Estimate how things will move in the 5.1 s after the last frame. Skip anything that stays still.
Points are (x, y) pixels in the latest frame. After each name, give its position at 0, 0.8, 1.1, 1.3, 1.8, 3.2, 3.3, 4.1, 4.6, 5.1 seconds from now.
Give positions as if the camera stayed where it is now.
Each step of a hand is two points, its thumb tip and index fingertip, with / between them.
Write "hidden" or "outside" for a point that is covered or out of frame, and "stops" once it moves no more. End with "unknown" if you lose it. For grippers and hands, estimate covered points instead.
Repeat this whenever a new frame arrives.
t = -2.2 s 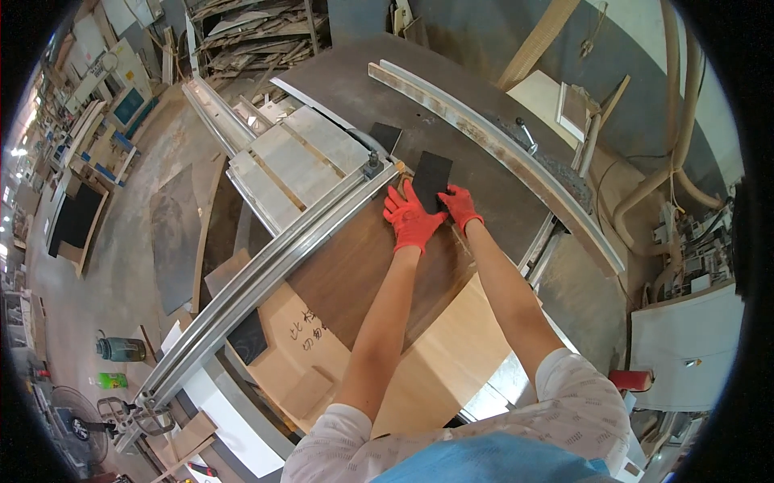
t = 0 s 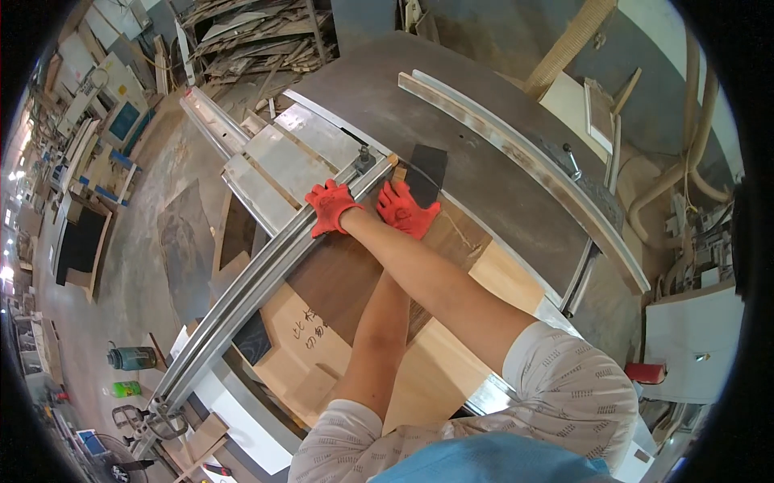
black laminated board: (423, 181) (424, 185) (419, 186) (420, 185) (421, 188) (421, 197) (422, 197) (441, 216) (503, 239) outside
black board offcuts: hidden (434, 159) (439, 168) (481, 175) (577, 247) stops
sliding saw table with wooden jig: (351, 275) (361, 266) (358, 269) (358, 269) (358, 269) (360, 278) (361, 279) (395, 298) stops
left hand: (435, 204)/(403, 182) (441, 203)/(408, 182) (439, 203)/(406, 183) (440, 202)/(406, 181) (437, 203)/(403, 182) (283, 234)/(268, 242) (284, 235)/(269, 243) (428, 235)/(394, 211) (491, 260)/(459, 216) outside/(491, 420)
right hand: (315, 236)/(311, 200) (456, 154)/(418, 144) (465, 171)/(430, 150) (505, 191)/(493, 156) (579, 264)/(592, 242) (386, 241)/(402, 205) (388, 242)/(403, 206) (453, 364)/(457, 345) (454, 356)/(457, 341) (491, 385)/(489, 357)

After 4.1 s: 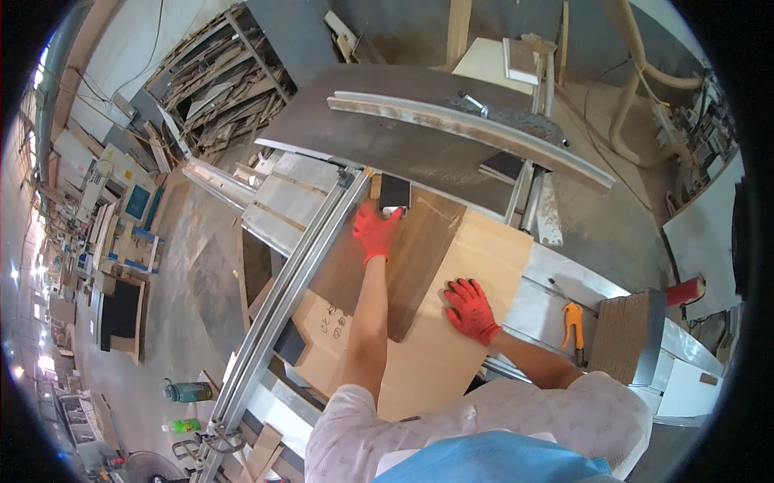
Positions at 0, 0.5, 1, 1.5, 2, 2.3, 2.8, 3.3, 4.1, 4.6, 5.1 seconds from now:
black laminated board: (394, 192) (423, 182) (454, 341) (489, 388) (486, 394) (405, 333) (289, 337) stops
left hand: (396, 213)/(364, 203) (435, 206)/(399, 184) (456, 385)/(437, 304) (425, 423)/(481, 331) (444, 428)/(486, 339) (416, 355)/(379, 320) (299, 353)/(282, 333) (296, 348)/(279, 334) (408, 357)/(391, 347) (397, 361)/(384, 348) (411, 352)/(399, 339)
right hand: (450, 311)/(447, 292) (448, 303)/(445, 289) (459, 298)/(448, 274) (518, 354)/(510, 305) (511, 329)/(505, 303) (452, 306)/(451, 297) (454, 323)/(454, 313) (454, 323)/(453, 313) (453, 320)/(452, 313) (559, 335)/(576, 313) (640, 345)/(657, 341)

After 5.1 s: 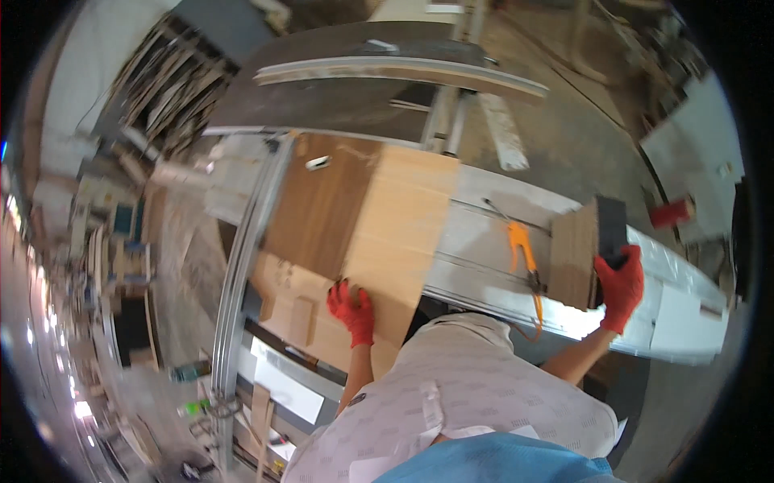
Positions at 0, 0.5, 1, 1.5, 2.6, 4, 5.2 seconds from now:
black laminated board: (612, 242) (500, 179) (347, 127) (324, 130) (308, 132) (309, 128) (308, 135)
left hand: (361, 291)/(346, 280) (345, 235)/(325, 225) (337, 168)/(307, 161) (344, 147)/(309, 145) (341, 146)/(310, 143) stops
right hand: (602, 260)/(623, 255) (504, 156)/(497, 141) (362, 112)/(362, 117) (347, 121)/(358, 121) (261, 209)/(253, 194) (256, 220)/(254, 205) (256, 216)/(253, 201)

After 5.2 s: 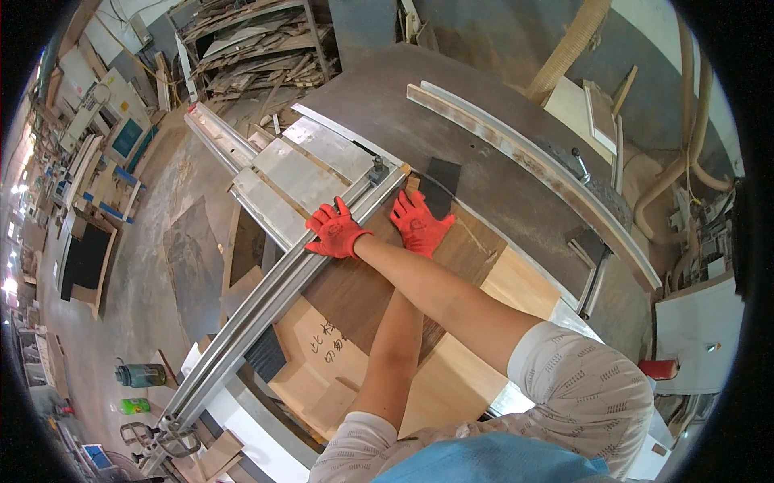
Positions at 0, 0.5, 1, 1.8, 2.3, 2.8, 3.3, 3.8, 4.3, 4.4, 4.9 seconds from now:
black laminated board: (437, 193) (436, 195) (439, 200) (449, 208) (476, 298) (273, 356) (266, 344) (261, 328) (263, 360) stops
black laminated board: hidden hidden hidden hidden hidden hidden (651, 454) (651, 454) (654, 439) (645, 434) (634, 395)
sliding saw table with wooden jig: (369, 287) (367, 289) (369, 283) (384, 283) stops
left hand: (451, 215)/(418, 192) (453, 216)/(420, 192) (456, 215)/(423, 194) (466, 228)/(429, 207) (486, 317)/(448, 291) (287, 373)/(252, 356) (288, 350)/(259, 344) (277, 341)/(244, 334) (363, 356)/(334, 345) (382, 350)/(355, 336) (407, 309)/(384, 289)
right hand: (308, 247)/(309, 223) (309, 248)/(311, 223) (312, 247)/(313, 224) (490, 312)/(496, 299) (492, 317)/(496, 309) (490, 316)/(493, 310) (490, 315)/(493, 309) (489, 331)/(491, 322) (634, 413)/(646, 418) (627, 420)/(641, 424) (633, 360)/(641, 342)

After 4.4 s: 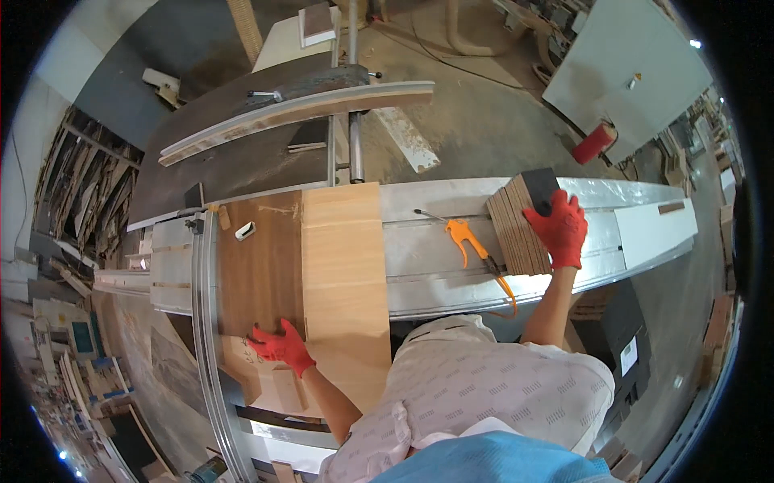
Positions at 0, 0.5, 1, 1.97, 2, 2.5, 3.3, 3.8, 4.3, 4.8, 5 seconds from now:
black laminated board: (548, 208) (458, 193) (267, 183) (239, 189) (236, 194) (235, 202) (221, 203) stops
sliding saw table with wooden jig: (261, 273) (261, 273) (261, 273) (261, 273) (261, 273) (261, 273) (258, 295) (262, 294) stops
left hand: (279, 322)/(252, 327) (269, 285)/(244, 285) (265, 241)/(235, 247) (261, 193)/(223, 205) (261, 197)/(223, 208) (266, 208)/(237, 212) (255, 206)/(224, 214) (253, 206)/(223, 214) unknown
right hand: (531, 210)/(554, 200) (454, 165)/(453, 145) (267, 173)/(268, 171) (265, 181)/(273, 176) (262, 187)/(270, 182) (218, 258)/(207, 245) (205, 311)/(195, 296) (204, 310)/(194, 296) (203, 309)/(192, 295) stops

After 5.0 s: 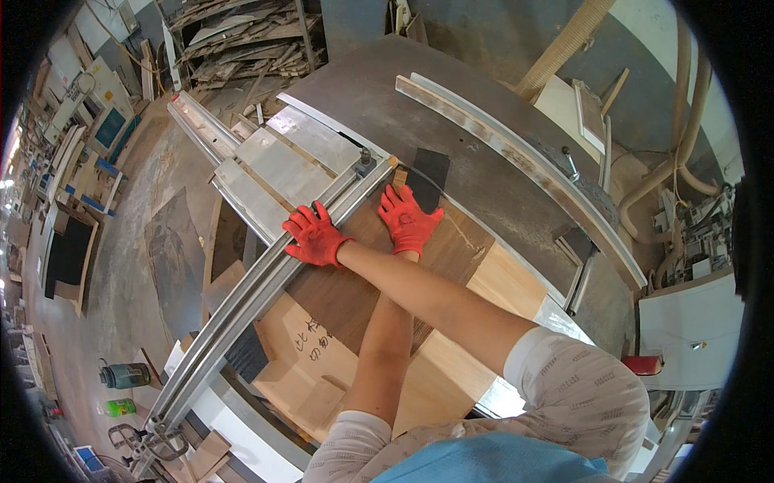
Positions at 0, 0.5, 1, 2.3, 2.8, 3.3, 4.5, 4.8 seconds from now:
black laminated board: (424, 187) (429, 191) (422, 191) (419, 200) (424, 195) (423, 198) (436, 202) (467, 295)
black board offcuts: (405, 163) (405, 163) (441, 164) (582, 249) stops
sliding saw table with wooden jig: (354, 287) (361, 276) (356, 282) (356, 282) (359, 284) (364, 280) (375, 285) (375, 285)
left hand: (439, 210)/(402, 184) (446, 210)/(408, 187) (439, 211)/(401, 186) (370, 212)/(354, 199) (285, 246)/(266, 246) (286, 248)/(266, 247) (447, 220)/(422, 204) (466, 310)/(443, 291)
right hand: (289, 251)/(285, 224) (445, 146)/(412, 139) (469, 173)/(442, 149) (520, 258)/(527, 234) (407, 230)/(410, 206) (412, 226)/(410, 205) (469, 344)/(472, 329) (473, 343)/(475, 328)

